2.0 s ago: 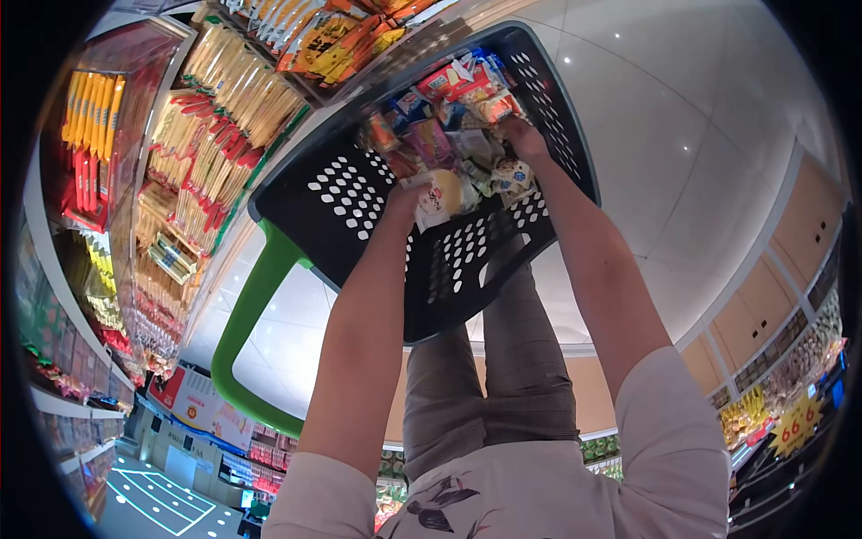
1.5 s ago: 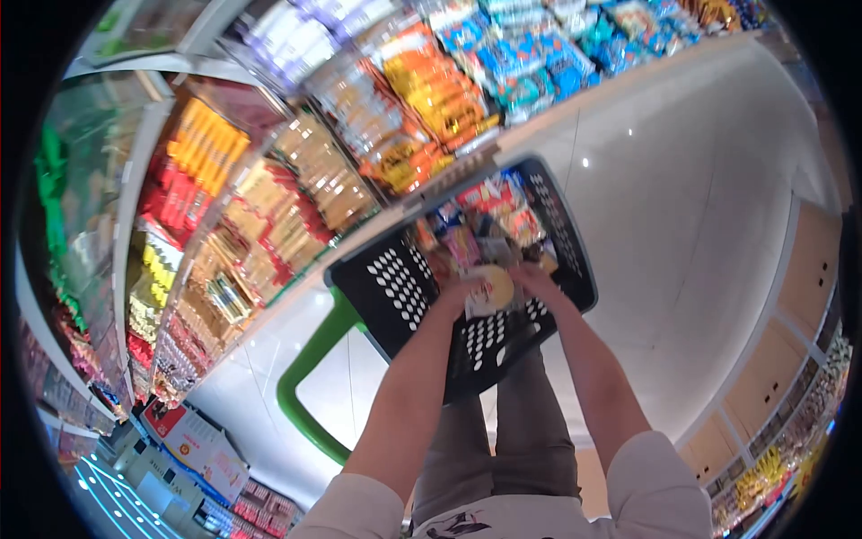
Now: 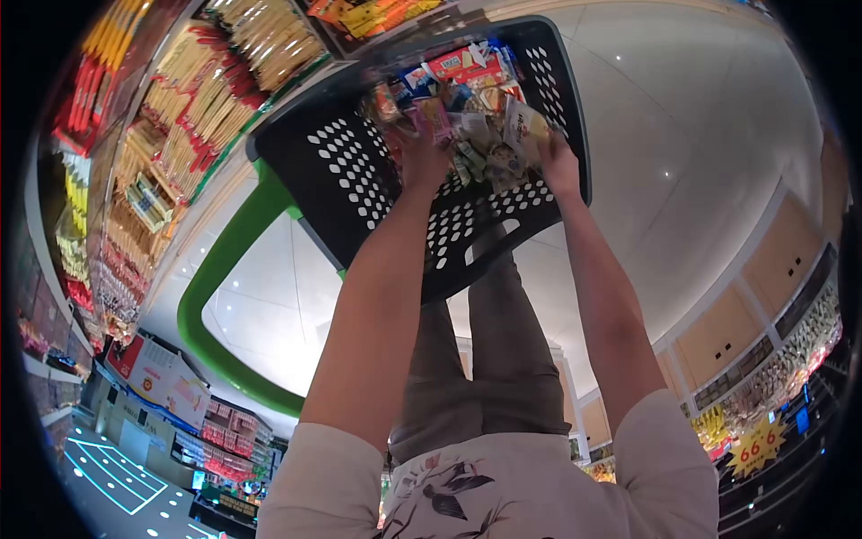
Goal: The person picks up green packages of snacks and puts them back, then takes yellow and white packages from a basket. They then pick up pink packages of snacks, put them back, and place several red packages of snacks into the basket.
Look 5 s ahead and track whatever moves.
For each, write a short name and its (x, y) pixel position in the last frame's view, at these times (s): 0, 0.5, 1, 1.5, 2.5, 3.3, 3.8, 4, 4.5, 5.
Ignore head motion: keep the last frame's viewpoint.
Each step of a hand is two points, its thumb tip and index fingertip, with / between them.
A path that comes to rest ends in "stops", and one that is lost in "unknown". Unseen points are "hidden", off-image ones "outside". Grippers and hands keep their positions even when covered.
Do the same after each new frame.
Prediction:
white and yellow round-cracker packets: (525, 131) (518, 116) (515, 114) (502, 126) (514, 154) (614, 371) (815, 277) (829, 260) hidden hidden
left hand: (438, 150)/(428, 133) (465, 134)/(467, 115) (452, 154)/(456, 146) (496, 154)/(494, 149) (503, 159)/(476, 140) (587, 378)/(594, 335) (817, 277)/(812, 253) (833, 250)/(827, 237) unknown
right hand: (541, 140)/(548, 136) (536, 130)/(540, 123) (532, 126)/(535, 120) (529, 140)/(527, 132) (544, 183)/(543, 158) (658, 383)/(654, 363) (821, 291)/(814, 280) (835, 277)/(829, 263) unknown

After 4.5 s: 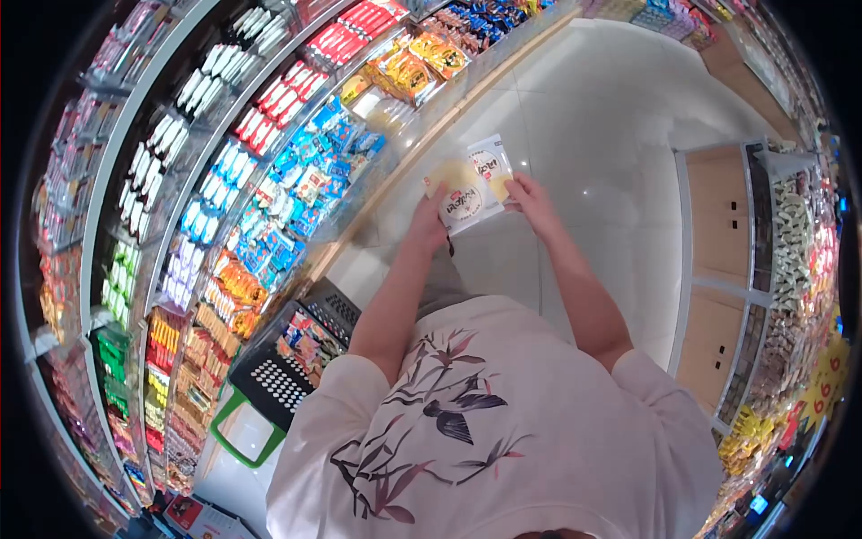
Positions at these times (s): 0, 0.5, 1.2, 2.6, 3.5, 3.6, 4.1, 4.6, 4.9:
white and yellow round-cracker packets: (470, 186) (463, 112) (449, 69) (391, 98) (365, 99) (368, 96) (376, 103) stops
left hand: (443, 185)/(449, 178) (428, 93)/(435, 99) (442, 59)/(434, 62) (362, 105)/(371, 110) (376, 105)/(375, 104) (370, 96)/(365, 92) (376, 108)/(369, 97) (371, 107)/(365, 100) (369, 99)/(362, 97)
right hand: (509, 181)/(500, 178) (485, 85)/(480, 79) (455, 51)/(454, 58) (411, 88)/(398, 79) (380, 106)/(371, 92) (386, 106)/(378, 92) stops

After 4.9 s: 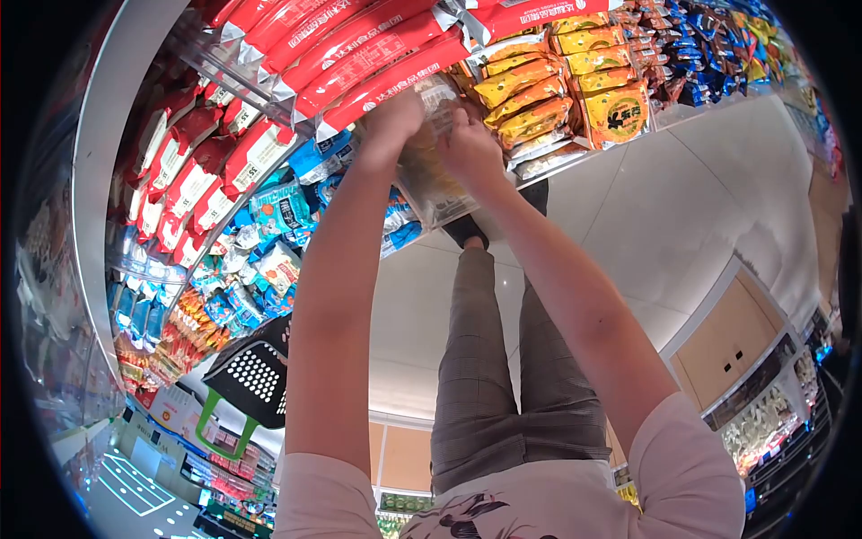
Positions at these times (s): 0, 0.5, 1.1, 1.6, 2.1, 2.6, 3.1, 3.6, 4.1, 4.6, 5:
pink snack packets: hidden hidden hidden hidden (278, 337) (278, 337) (278, 337) (278, 337) (278, 337) (278, 339) (271, 367)
left hand: (419, 89)/(407, 73) (420, 89)/(410, 76) (448, 159)/(437, 132) (481, 377)/(495, 367) (445, 518)/(465, 514) (326, 490)/(338, 487) (295, 482)/(306, 476) (286, 444)/(292, 440) (279, 344)/(271, 336) (277, 341)/(275, 332) (269, 372)/(273, 363)
right hand: (446, 135)/(454, 108) (452, 134)/(461, 106) (506, 250)/(501, 218) (452, 450)/(449, 438) (485, 443)/(486, 439) (318, 503)/(310, 502) (324, 483)/(328, 481) (276, 458)/(272, 453) (273, 348)/(278, 340) (279, 345)/(285, 334) (270, 371)/(277, 359)

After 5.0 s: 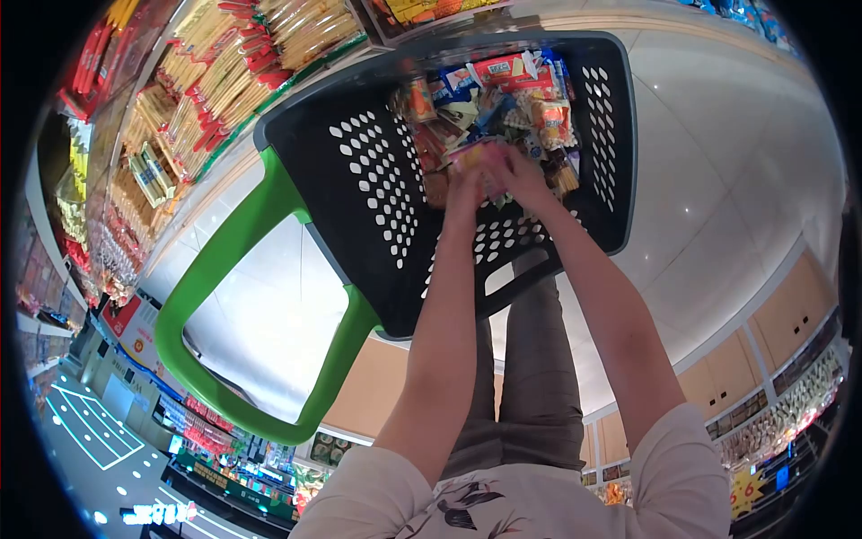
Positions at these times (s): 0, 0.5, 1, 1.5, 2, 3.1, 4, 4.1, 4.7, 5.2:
pink snack packets: (477, 159) (424, 222) (470, 298) (462, 457) (251, 472) (66, 346) hidden hidden hidden hidden
orange snack packet: (420, 100) (418, 100) (538, 247) (513, 447) (343, 477) hidden hidden hidden hidden hidden
left hand: (483, 163)/(478, 155) (412, 208)/(417, 202) (478, 295)/(479, 275) (467, 472)/(474, 445) (247, 486)/(253, 466) (68, 354)/(65, 345) unknown
right hand: (490, 158)/(496, 147) (415, 104)/(420, 113) (540, 261)/(537, 250) (514, 439)/(513, 419) (354, 472)/(352, 459) unknown

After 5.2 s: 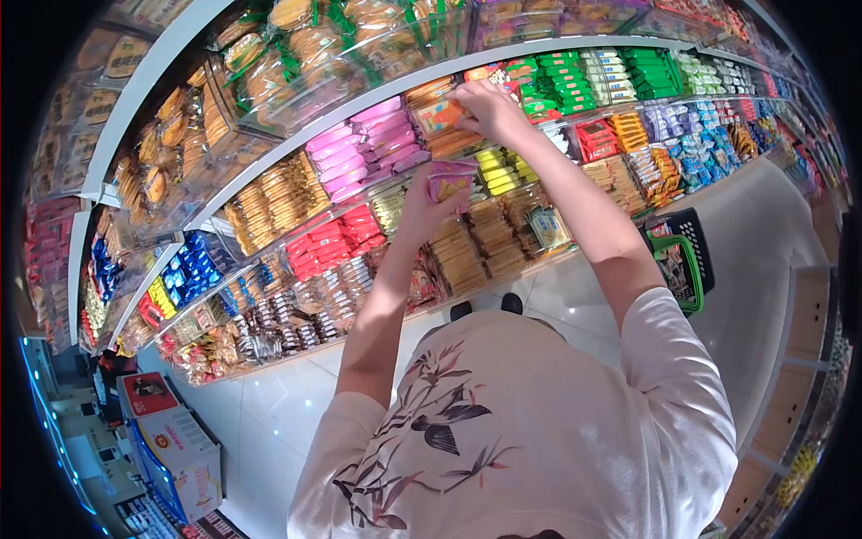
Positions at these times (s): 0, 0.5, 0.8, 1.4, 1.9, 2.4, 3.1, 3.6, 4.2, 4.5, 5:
pink snack packets: (451, 181) (464, 176) (462, 173) (458, 173) (458, 177) (463, 196) (458, 178) (457, 178) (459, 176) (461, 183) (464, 180)
orange snack packet: (439, 115) (441, 111) (495, 104) (462, 143) (455, 144) (450, 145) (447, 143) (445, 146) (446, 146) (446, 145) (445, 139)
right hand: (464, 124)/(453, 95) (465, 118)/(456, 91) (493, 132)/(501, 109) (482, 146)/(478, 132) (476, 148)/(468, 133) (470, 144)/(463, 129) (471, 144)/(462, 128) (468, 149)/(460, 137) (471, 145)/(465, 137) (468, 143)/(465, 133) (462, 142)/(459, 127)

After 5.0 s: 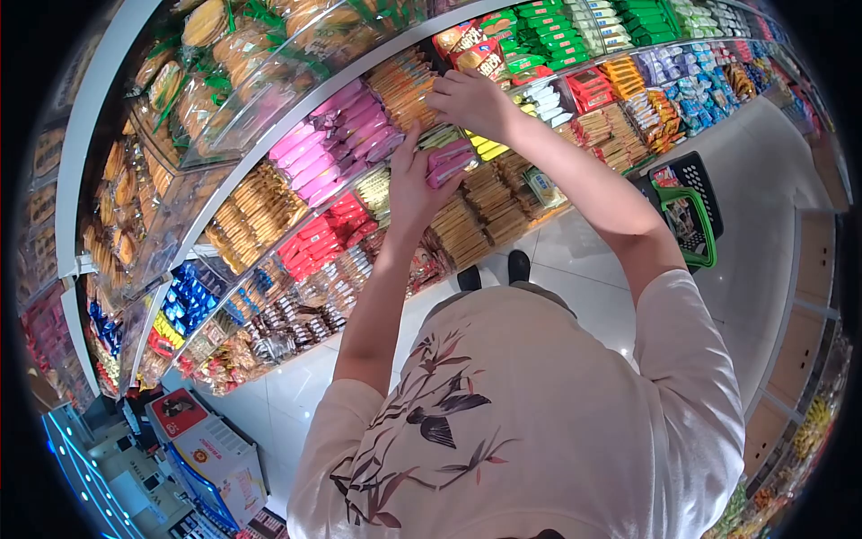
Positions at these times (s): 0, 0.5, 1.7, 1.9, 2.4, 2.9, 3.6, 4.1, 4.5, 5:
pink snack packets: (450, 162) (454, 166) (434, 154) (417, 140) (406, 108) (384, 141) (438, 198) (428, 198) (445, 226) (351, 136)
left hand: (459, 174)/(442, 151) (463, 178)/(448, 155) (454, 165)/(422, 140) (441, 151)/(408, 127) (421, 105)/(407, 113) (376, 138)/(388, 133) (439, 225)/(412, 167) (416, 221)/(395, 174) (441, 248)/(434, 204) (328, 177)/(289, 150)
right hand: (440, 118)/(435, 102) (444, 124)/(435, 109) (461, 115)/(468, 92) (457, 91)/(455, 70) (435, 71)/(426, 52) (429, 139)/(420, 126) (449, 194)/(443, 184) (461, 179)/(437, 178) (461, 174)/(440, 199) (371, 143)/(361, 105)

